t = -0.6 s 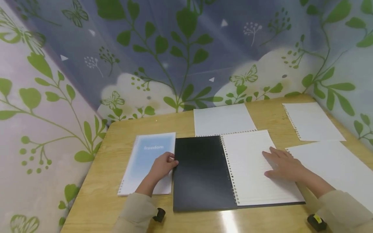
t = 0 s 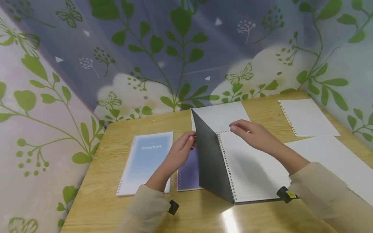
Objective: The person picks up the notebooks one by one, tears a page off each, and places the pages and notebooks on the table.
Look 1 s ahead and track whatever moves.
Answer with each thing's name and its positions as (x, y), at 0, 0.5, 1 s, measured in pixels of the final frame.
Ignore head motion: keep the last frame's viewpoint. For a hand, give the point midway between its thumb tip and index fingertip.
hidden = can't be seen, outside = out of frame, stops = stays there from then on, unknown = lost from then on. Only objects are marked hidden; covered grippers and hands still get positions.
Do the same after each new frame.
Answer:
black spiral notebook: (233, 164) (241, 163) (250, 161)
left hand: (195, 135) (222, 143) (231, 152)
right hand: (228, 128) (219, 118) (242, 121)

